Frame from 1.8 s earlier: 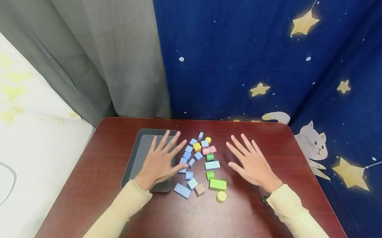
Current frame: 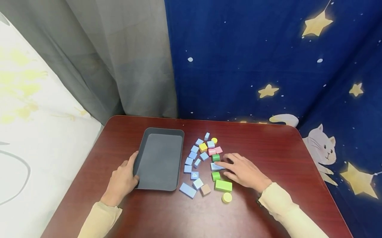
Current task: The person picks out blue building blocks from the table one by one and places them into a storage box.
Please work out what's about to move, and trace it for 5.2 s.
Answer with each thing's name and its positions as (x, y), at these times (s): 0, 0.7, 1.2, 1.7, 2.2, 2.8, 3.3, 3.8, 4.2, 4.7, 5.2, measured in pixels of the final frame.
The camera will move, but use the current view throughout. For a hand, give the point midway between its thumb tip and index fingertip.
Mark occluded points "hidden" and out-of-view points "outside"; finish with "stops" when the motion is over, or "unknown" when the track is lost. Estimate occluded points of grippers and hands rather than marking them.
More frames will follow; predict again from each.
long light blue rectangular block: (217, 167) (217, 164) (218, 164) (220, 158) (208, 154) (182, 164) (161, 172) (162, 174) stops
right hand: (216, 169) (209, 171) (211, 171) (212, 164) (199, 159) (168, 165) (154, 176) (154, 178) (154, 179) (164, 163) (183, 162)

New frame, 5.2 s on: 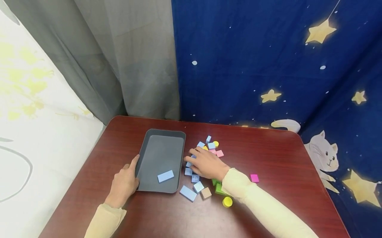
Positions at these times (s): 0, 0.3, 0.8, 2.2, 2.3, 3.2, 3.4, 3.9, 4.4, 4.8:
right hand: (184, 164) (190, 167) (191, 170) (177, 164) (175, 163) (170, 165) (169, 166) (168, 167) stops

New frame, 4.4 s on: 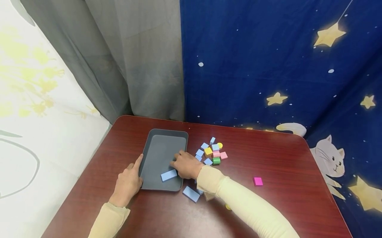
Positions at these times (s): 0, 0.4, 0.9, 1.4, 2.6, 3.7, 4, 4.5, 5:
right hand: (171, 167) (170, 167) (169, 167) (170, 166) (194, 193) (194, 192) (194, 191) (194, 182) (180, 173)

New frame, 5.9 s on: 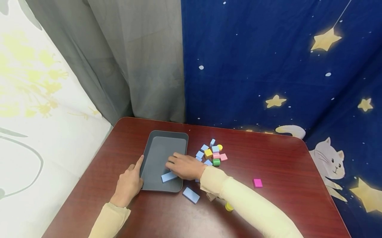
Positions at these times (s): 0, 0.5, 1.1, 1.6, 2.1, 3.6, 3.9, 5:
right hand: (166, 170) (167, 170) (166, 168) (171, 169) (182, 171) (191, 177) (191, 176) (172, 178)

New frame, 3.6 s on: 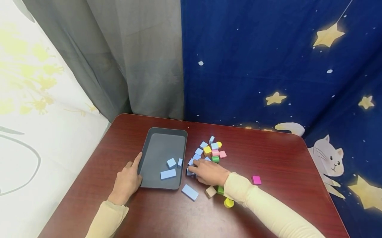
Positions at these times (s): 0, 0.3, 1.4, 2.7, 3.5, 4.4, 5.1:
right hand: (190, 175) (190, 174) (171, 176) (166, 184) (166, 183) (184, 167) (200, 164)

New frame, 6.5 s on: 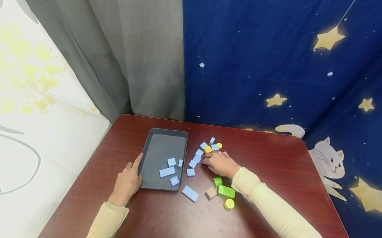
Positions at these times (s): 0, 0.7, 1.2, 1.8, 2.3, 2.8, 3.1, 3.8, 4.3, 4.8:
blue square block: (207, 163) hidden hidden hidden hidden hidden hidden hidden (165, 180) (165, 180)
right hand: (202, 166) (203, 165) (193, 165) (178, 169) (165, 180) (160, 187) (160, 186) (159, 185) (162, 174) (188, 158)

